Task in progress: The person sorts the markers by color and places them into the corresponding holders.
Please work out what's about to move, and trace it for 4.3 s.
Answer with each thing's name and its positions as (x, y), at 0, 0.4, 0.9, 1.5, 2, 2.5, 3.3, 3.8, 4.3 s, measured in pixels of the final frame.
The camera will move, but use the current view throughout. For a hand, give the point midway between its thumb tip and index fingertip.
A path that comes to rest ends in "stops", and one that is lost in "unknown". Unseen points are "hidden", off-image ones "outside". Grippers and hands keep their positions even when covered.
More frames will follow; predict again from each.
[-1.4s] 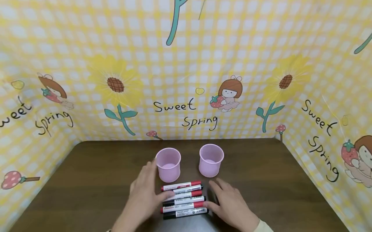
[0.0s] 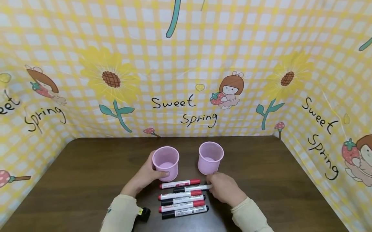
black-capped marker: (192, 188) (196, 186) (208, 175) (178, 147) (159, 156) stops
right hand: (205, 187) (205, 182) (202, 166) (173, 137) (151, 148) (147, 153) (154, 146) (192, 189) (200, 194)

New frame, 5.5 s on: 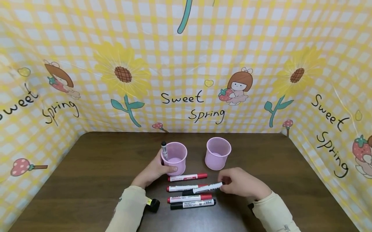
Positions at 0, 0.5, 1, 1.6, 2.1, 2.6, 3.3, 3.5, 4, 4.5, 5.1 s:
black-capped marker: (204, 188) (219, 178) (195, 144) (169, 147) (170, 151) stops
black-capped marker: (193, 204) (193, 204) (193, 204) (193, 204) (193, 204) (193, 204) (193, 204) (193, 204) (192, 206) (194, 213) (193, 211)
right hand: (214, 186) (212, 166) (190, 134) (162, 138) (162, 143) (162, 144) (170, 145) (182, 166) (200, 203) (202, 211) (201, 209)

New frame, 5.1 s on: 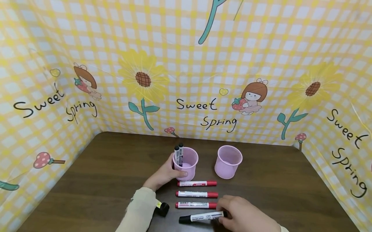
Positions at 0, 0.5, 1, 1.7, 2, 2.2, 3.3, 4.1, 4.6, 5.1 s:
black-capped marker: (202, 217) (210, 201) (202, 161) (189, 148) (186, 153) (186, 154) (186, 155) (195, 162) stops
right hand: (212, 215) (201, 193) (196, 151) (182, 138) (179, 143) (179, 145) (179, 145) (218, 142) (226, 156) (218, 157)

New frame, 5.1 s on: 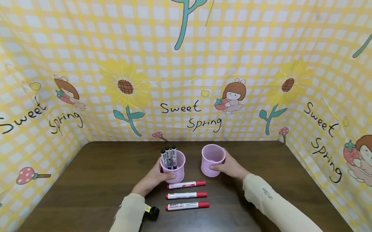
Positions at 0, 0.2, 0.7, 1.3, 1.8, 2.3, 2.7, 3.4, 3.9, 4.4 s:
red-capped marker: (186, 185) (186, 185) (186, 185) (186, 184) (186, 185) (179, 183) (151, 175) (200, 142) (213, 143) (217, 150)
left hand: (167, 165) (167, 164) (165, 164) (162, 183) (166, 188) (160, 178) (148, 165) (196, 128) (212, 134) (213, 145)

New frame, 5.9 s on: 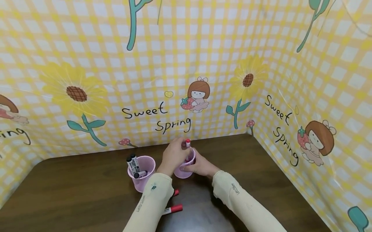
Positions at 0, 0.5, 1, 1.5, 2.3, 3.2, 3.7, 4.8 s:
red-capped marker: (176, 193) (176, 193) (176, 193) (176, 193) (176, 193) (158, 200) (161, 199) (174, 186)
left hand: (183, 146) (183, 146) (183, 146) (183, 142) (152, 193) (135, 205) (137, 203) (168, 175)

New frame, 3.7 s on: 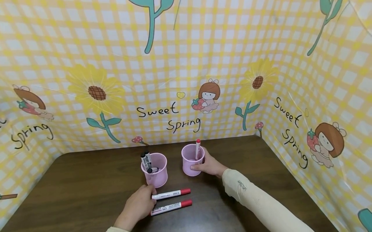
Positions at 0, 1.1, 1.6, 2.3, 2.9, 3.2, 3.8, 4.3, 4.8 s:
red-capped marker: (171, 195) (185, 181) (188, 149) (191, 147) stops
left hand: (149, 196) (180, 170) (183, 141) (188, 140) (188, 144) (188, 144) (188, 144) (187, 144) (184, 143)

